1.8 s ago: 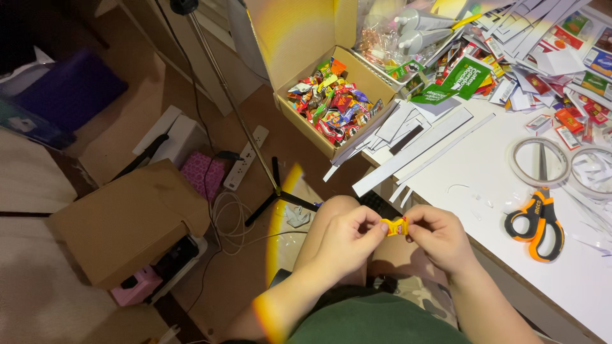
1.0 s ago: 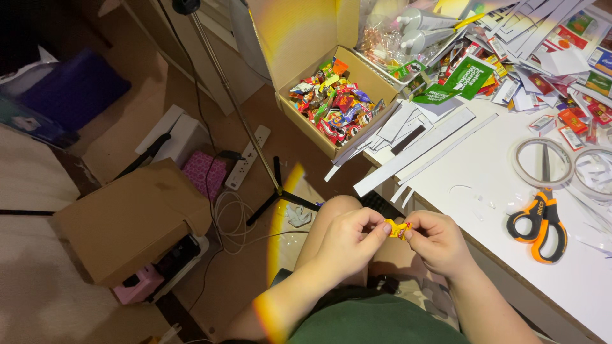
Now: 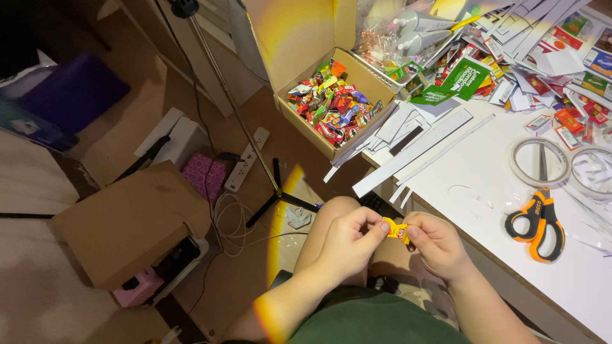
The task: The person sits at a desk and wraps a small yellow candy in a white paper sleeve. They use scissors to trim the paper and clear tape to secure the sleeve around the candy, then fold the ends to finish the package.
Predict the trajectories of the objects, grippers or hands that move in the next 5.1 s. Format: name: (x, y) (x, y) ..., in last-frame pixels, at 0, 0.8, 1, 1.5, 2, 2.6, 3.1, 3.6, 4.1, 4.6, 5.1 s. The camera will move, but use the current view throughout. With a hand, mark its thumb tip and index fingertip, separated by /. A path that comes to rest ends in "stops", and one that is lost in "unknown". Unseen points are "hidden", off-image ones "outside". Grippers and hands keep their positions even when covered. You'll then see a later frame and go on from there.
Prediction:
small yellow snack packet: (397, 230) (407, 230) (410, 226) (411, 221) (411, 220) (393, 210) (380, 211) (388, 224) (383, 219) stops
orange and black scissors: (542, 199) (542, 199) (542, 199) (539, 202) (536, 210) (463, 236) (420, 242) (413, 254) (407, 256) stops
left hand: (385, 224)/(385, 229) (400, 236)/(397, 235) (399, 227)/(397, 227) (401, 226)/(398, 224) (401, 224)/(398, 224) (383, 215)/(378, 214) (371, 222)/(362, 219) (380, 235)/(374, 228) (373, 225)/(362, 227) stops
right hand: (409, 226)/(410, 248) (421, 226)/(421, 246) (461, 214)/(464, 215) (526, 227)/(542, 211) (558, 235)/(528, 214) (448, 291)/(430, 235) (433, 294)/(394, 238) (429, 308)/(389, 250) (415, 308)/(397, 286) (408, 303)/(399, 283) (403, 300)/(392, 250)

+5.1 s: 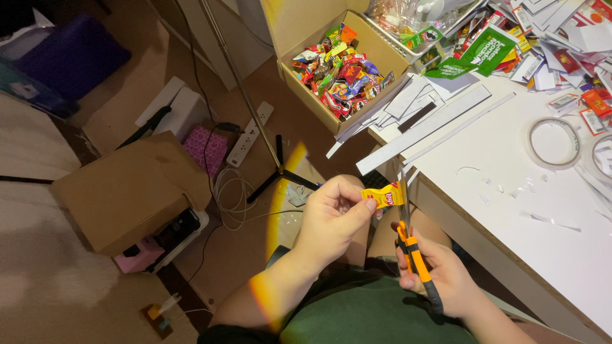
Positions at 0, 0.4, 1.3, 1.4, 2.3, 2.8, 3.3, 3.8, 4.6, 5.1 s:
small yellow snack packet: (383, 197) (384, 197) (410, 216) (407, 218) (384, 195) (384, 197) (384, 199) (384, 199) (409, 227) (410, 226)
orange and black scissors: (406, 232) (407, 229) (438, 185) (430, 189) (400, 229) (399, 231) (400, 231) (401, 230) (491, 197) (493, 199)
left hand: (375, 203)/(360, 206) (375, 203)/(363, 204) (408, 227)/(405, 198) (409, 227)/(413, 210) (388, 203)/(379, 185) (389, 206)/(380, 187) (390, 209)/(380, 191) (391, 210)/(379, 191) (414, 237)/(410, 222) (416, 236)/(411, 216)
right hand: (400, 278)/(392, 228) (395, 274)/(395, 226) (412, 227)/(419, 187) (409, 229)/(417, 185) (401, 277)/(380, 211) (398, 279)/(377, 240) (398, 278)/(383, 225) (393, 275)/(383, 224) (431, 223)/(456, 191) (427, 226)/(455, 192)

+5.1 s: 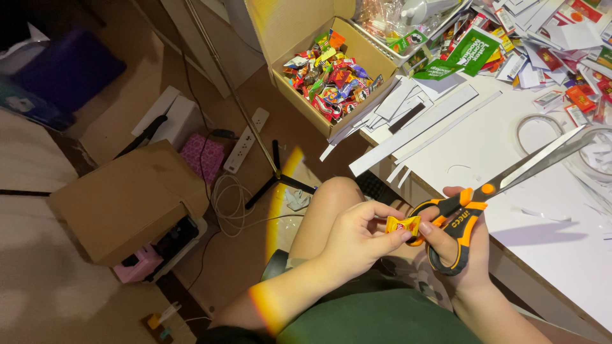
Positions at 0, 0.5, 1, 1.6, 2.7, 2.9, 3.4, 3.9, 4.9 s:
small yellow snack packet: (403, 226) (390, 211) (391, 206) (395, 208) (401, 228) (400, 232) (397, 221) (395, 227) (391, 202)
orange and black scissors: (479, 195) (471, 197) (504, 164) (507, 160) stops
left hand: (407, 234)/(403, 215) (395, 221)/(389, 204) (392, 215)/(381, 197) (392, 212)/(386, 206) (390, 221)/(383, 233) (387, 220)/(378, 234) (385, 220)/(381, 226) (387, 224)/(379, 232) (375, 208)/(374, 209)
right hand: (419, 225)/(444, 190) (423, 228)/(437, 200) (499, 200)/(508, 189) (434, 217)/(428, 201) (418, 221)/(409, 236) (416, 225)/(409, 240) (390, 233)/(396, 210) (392, 228)/(393, 221) (404, 206)/(395, 204)

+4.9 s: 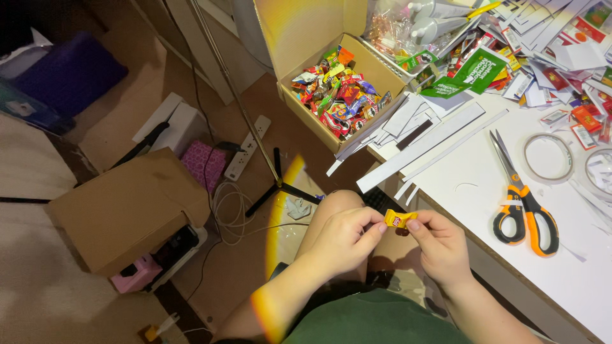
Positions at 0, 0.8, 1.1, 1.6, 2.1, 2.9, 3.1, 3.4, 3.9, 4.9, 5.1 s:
small yellow snack packet: (400, 221) (393, 222) (400, 207) (387, 186) (357, 112) stops
small paper wrapper, green print with white back: hidden hidden hidden hidden hidden (425, 77) (426, 86) (450, 118) (438, 179) (432, 209) (430, 215)
left hand: (383, 225)/(382, 226) (379, 209)/(376, 216) (383, 213)/(380, 215) (373, 201)/(375, 195) (378, 214)/(379, 196) (377, 210)/(381, 201) (379, 209)/(382, 200) (391, 205)/(396, 196) (429, 204)/(436, 182) (415, 207)/(416, 193) (416, 208)/(422, 200)
right hand: (411, 223)/(402, 221) (404, 223)/(396, 232) (413, 211)/(405, 218) (401, 193)/(398, 201) (398, 116)/(391, 102) (410, 89)/(434, 76) (416, 100)/(436, 70) (442, 137)/(454, 99) (432, 201)/(440, 162) (442, 220)/(455, 201) (435, 222)/(443, 202)

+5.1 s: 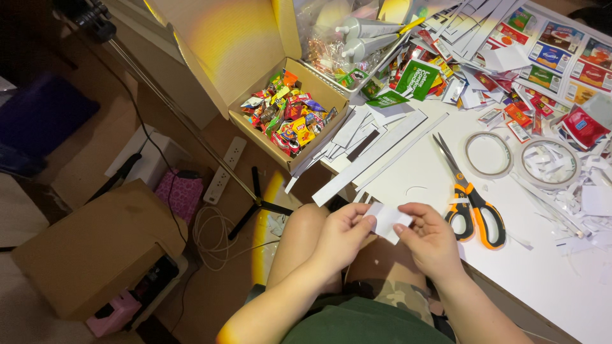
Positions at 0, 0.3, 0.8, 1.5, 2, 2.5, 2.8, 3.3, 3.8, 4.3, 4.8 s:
thin white tape roll: (488, 154) (488, 154) (488, 154) (488, 154) (488, 154) (490, 150) (501, 135) (452, 195) (446, 207) (442, 219) (469, 194)
small paper wrapper, green print with white back: (387, 222) (391, 237) (383, 236) (383, 222) (406, 196) (405, 190) stops
left hand: (373, 217)/(378, 208) (379, 227)/(383, 222) (371, 237)/(379, 204) (374, 224)/(376, 213) (399, 217)/(399, 190) (382, 202)/(391, 178) (387, 207)/(390, 195) (413, 225)/(414, 207) (406, 222)/(406, 213) (398, 221)/(397, 222) (388, 222)/(387, 218)
right hand: (394, 228)/(399, 207) (400, 220)/(395, 223) (383, 250)/(384, 221) (419, 195)/(415, 187) (461, 179)/(457, 169) (485, 170)/(482, 174) (498, 157)/(504, 149) (439, 222)/(447, 212) (436, 224)/(435, 219) (419, 228)/(422, 210) (430, 209)/(441, 205)

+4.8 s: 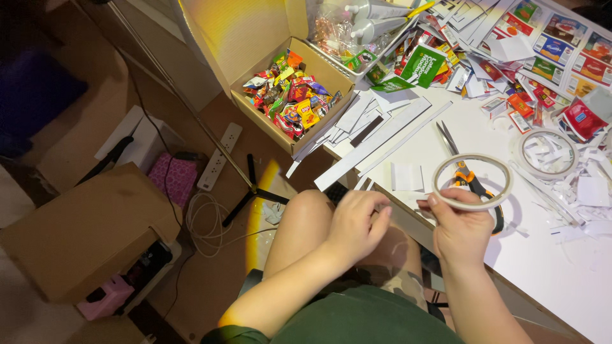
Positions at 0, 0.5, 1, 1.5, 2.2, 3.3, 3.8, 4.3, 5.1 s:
thin white tape roll: (471, 182) (495, 181) (465, 175) (455, 179) (449, 168) (446, 169) (443, 169) (442, 175) (493, 174)
small paper wrapper, green print with white back: (406, 177) (406, 179) (405, 188) (405, 189) (407, 188) (407, 188) (408, 187) (408, 187) (414, 190)
left hand: (390, 207)/(389, 204) (383, 198)/(397, 190) (397, 213)/(403, 199) (396, 213)/(402, 200) (396, 208)/(408, 203) (391, 209)/(407, 204) (402, 205)/(417, 200) (406, 208)/(418, 198) (400, 203)/(408, 202)
right hand: (431, 196)/(442, 192) (446, 191)/(467, 185) (422, 193)/(439, 183) (420, 202)/(431, 195) (426, 197)/(432, 190) (429, 198)/(437, 189) (427, 197)/(436, 189) (428, 197)/(436, 193) (454, 190)/(466, 185)

